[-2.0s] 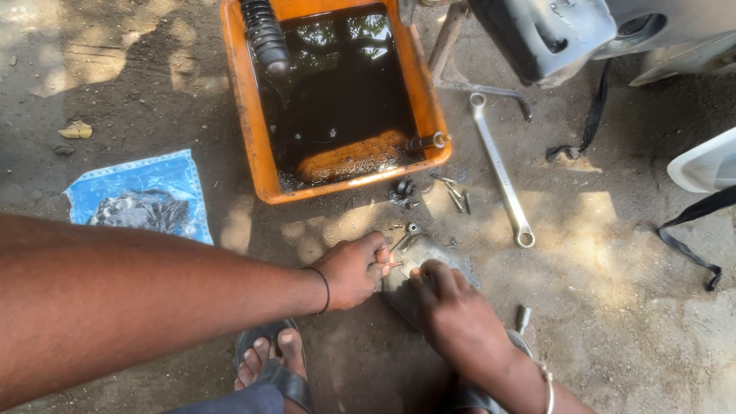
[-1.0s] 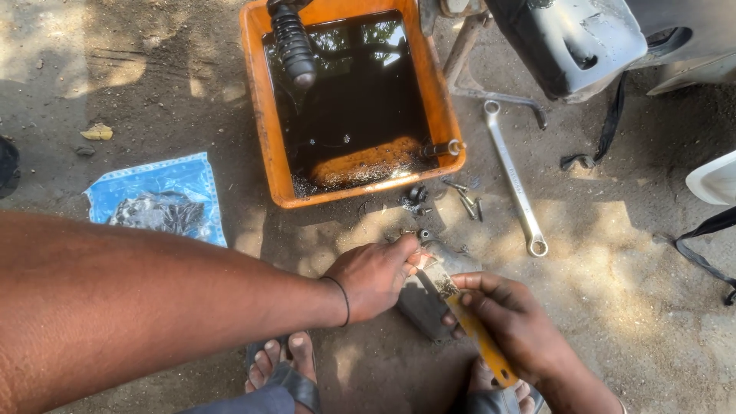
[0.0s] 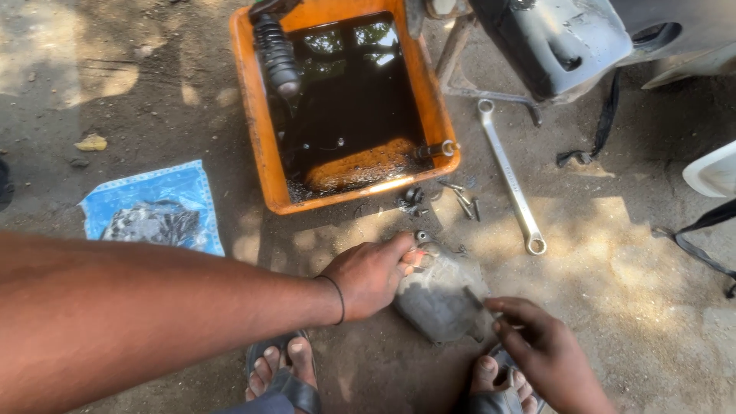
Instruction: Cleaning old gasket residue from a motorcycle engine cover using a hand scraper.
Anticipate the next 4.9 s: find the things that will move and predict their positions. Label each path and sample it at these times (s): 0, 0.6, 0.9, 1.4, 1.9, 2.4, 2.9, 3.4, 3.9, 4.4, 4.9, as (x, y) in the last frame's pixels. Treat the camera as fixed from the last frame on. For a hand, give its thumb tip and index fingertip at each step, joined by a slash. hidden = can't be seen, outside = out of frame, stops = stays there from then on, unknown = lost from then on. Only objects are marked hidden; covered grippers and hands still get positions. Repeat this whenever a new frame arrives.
orange and steel scraper blade: (497, 319) (525, 308) (505, 281) (524, 313) (533, 304) (544, 283) (538, 285) (517, 290) (495, 289) (522, 262) (498, 294)
small red and white card piece: (414, 260) (404, 266) (406, 263) (410, 267) (413, 269) (414, 289) (411, 289) stops
left hand: (396, 267)/(405, 253) (393, 278)/(396, 265) (391, 279)/(395, 263) (397, 281)/(400, 262) (401, 282)/(403, 266) (397, 303)/(406, 278) (402, 302)/(406, 277) (404, 302)/(406, 278) (401, 303)/(402, 281) (404, 300)/(404, 278) (401, 302)/(401, 282)
right hand: (493, 327)/(484, 309) (514, 324)/(488, 281) (494, 287)/(461, 261) (507, 326)/(489, 288) (523, 320)/(493, 284) (522, 310)/(500, 287) (509, 308)/(488, 294) (486, 309)/(469, 303) (470, 312)/(452, 306) (496, 291)/(472, 281) (484, 315)/(459, 306)

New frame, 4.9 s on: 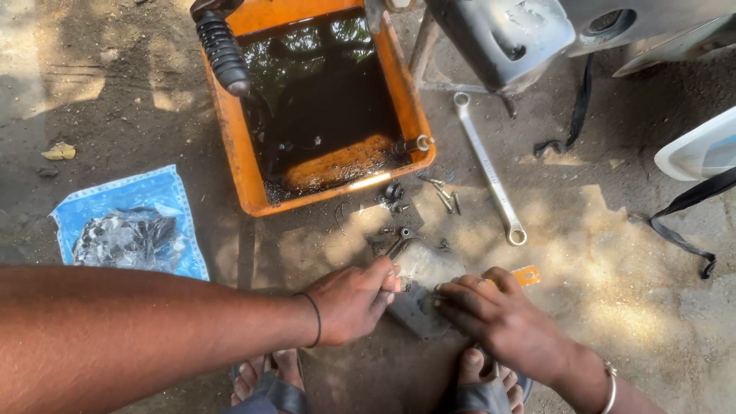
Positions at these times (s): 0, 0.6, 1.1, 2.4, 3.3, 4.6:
orange and steel scraper blade: (483, 289) (494, 282) (499, 269) (460, 273) (457, 253) (456, 266)
small red and white card piece: (394, 284) (396, 281) (397, 278) (389, 272) (389, 266) (384, 265)
left hand: (386, 301)/(386, 281) (387, 298)/(385, 277) (384, 297)/(383, 277) (386, 282)/(383, 271) (387, 272)/(377, 268) (371, 277)/(372, 263)
right hand: (470, 310)/(444, 302) (462, 311)/(439, 299) (489, 288)/(450, 276) (456, 303)/(422, 293) (462, 287)/(418, 281) (460, 280)/(432, 266)

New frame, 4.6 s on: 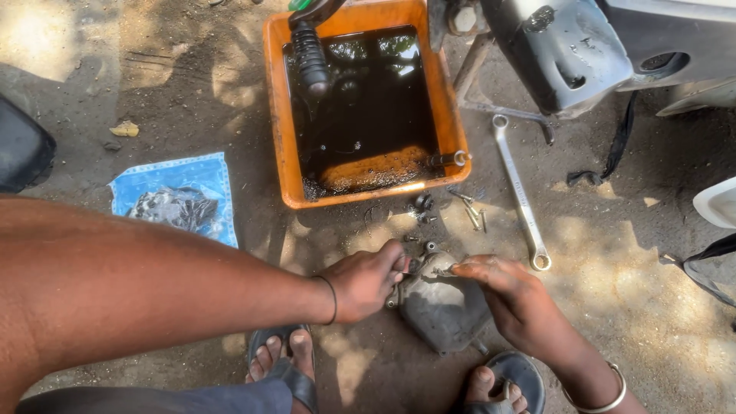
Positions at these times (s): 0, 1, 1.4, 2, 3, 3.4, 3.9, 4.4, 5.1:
orange and steel scraper blade: (481, 274) (501, 286) (517, 264) (487, 252) (522, 349) (487, 374) (459, 359) (467, 335) (488, 342)
small red and white card piece: (408, 266) (423, 262) (407, 256) (403, 275) (407, 285) (412, 288) (410, 279) (399, 281) (439, 295)
left hand: (394, 276)/(396, 263) (406, 276)/(411, 259) (395, 270)/(394, 255) (399, 279)/(391, 271) (405, 292)/(395, 286) (407, 297)/(399, 289) (405, 289)/(395, 279) (396, 283)/(394, 275) (417, 302)/(426, 289)
right hand: (482, 289)/(456, 271) (493, 289)/(482, 268) (497, 276)/(471, 262) (448, 286)/(432, 267) (496, 354)/(483, 326) (477, 382)/(462, 350) (464, 361)/(442, 326) (447, 330)/(448, 308) (467, 348)/(463, 321)

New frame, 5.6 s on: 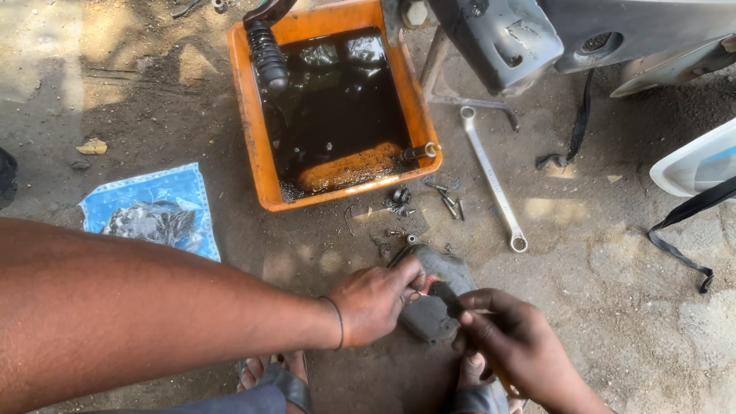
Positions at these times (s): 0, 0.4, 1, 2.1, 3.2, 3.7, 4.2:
orange and steel scraper blade: (474, 338) (483, 350) (486, 342) (482, 311) (459, 284) (451, 271) hidden
small red and white card piece: (429, 284) (433, 286) (407, 267) (406, 259) (396, 257) stops
left hand: (400, 295)/(416, 281) (412, 297)/(421, 281) (397, 276)/(395, 266) (373, 274)/(396, 261) (379, 269)/(389, 257) (381, 269)/(390, 260) (387, 268)/(389, 260)
right hand: (467, 322)/(459, 309) (470, 319)/(462, 312) (460, 343)/(458, 321) (452, 313)/(444, 290) (431, 290)/(423, 268) (430, 269)/(426, 259) (448, 263)/(443, 255)

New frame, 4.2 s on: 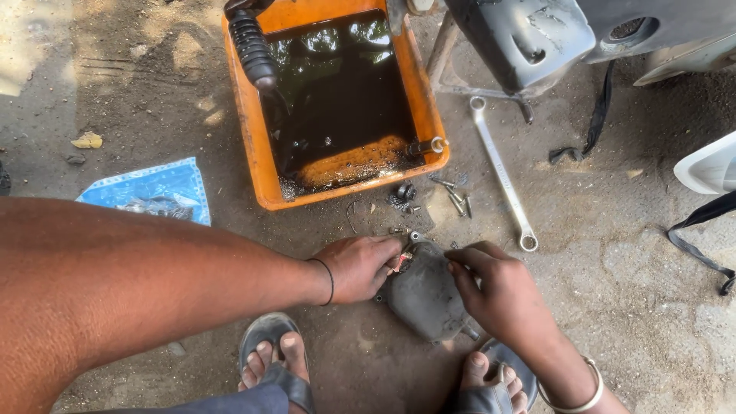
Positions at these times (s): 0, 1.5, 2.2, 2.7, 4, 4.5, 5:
orange and steel scraper blade: hidden (520, 309) (524, 291) (478, 368) (460, 350) (458, 346) (474, 345)
small red and white card piece: (399, 261) (395, 254) (375, 248) (395, 269) (398, 265) (377, 263) (332, 245)
left hand: (387, 270)/(390, 262) (380, 263)/(381, 258) (365, 256)/(365, 249) (389, 280)/(384, 265) (391, 270)/(387, 258) (367, 270)/(367, 262) (314, 255)/(324, 243)
right hand: (451, 268)/(447, 259) (486, 308)/(473, 283) (494, 296)/(480, 280) (463, 373)/(458, 348) (449, 344)/(428, 318) (445, 339)/(427, 311) (463, 345)/(445, 311)

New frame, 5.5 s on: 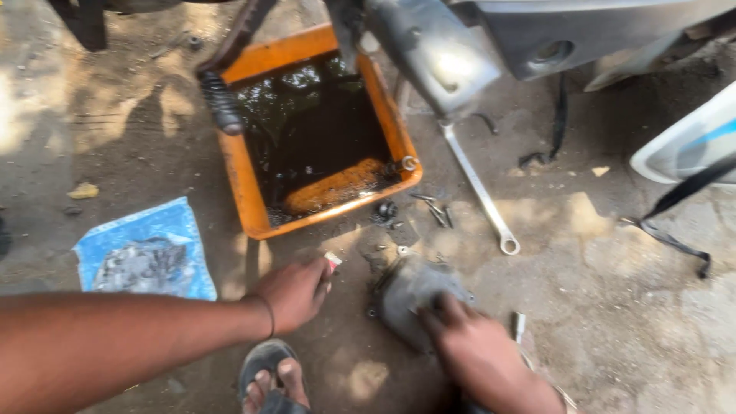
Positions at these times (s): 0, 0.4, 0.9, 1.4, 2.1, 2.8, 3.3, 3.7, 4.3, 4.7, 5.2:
orange and steel scraper blade: (454, 338) (496, 331) (495, 336) (513, 324) (532, 320) (508, 348) (493, 353) (490, 346) (479, 323) (488, 328) (493, 311)
grey metal engine cover: (422, 301) (422, 301) (414, 301) (416, 298) (417, 302) (410, 292) (430, 289) (426, 287) (421, 285) (423, 283) (434, 294)
left hand: (327, 285)/(324, 277) (397, 320)/(379, 270) (396, 320)/(395, 258) (385, 339)/(413, 281) (387, 336)/(416, 292) (418, 344)/(414, 253) (448, 340)/(404, 240) (447, 336)/(403, 241) (446, 335)/(406, 241) (448, 332)/(406, 245) (440, 344)/(419, 252)
right hand: (452, 340)/(421, 308) (475, 328)/(463, 303) (479, 336)/(466, 312) (500, 315)/(494, 301) (511, 310)/(512, 312) (510, 356)/(502, 328) (478, 357)/(482, 337) (483, 356)/(474, 318) (474, 331)/(456, 291) (479, 338)/(464, 294) (486, 325)/(469, 284)

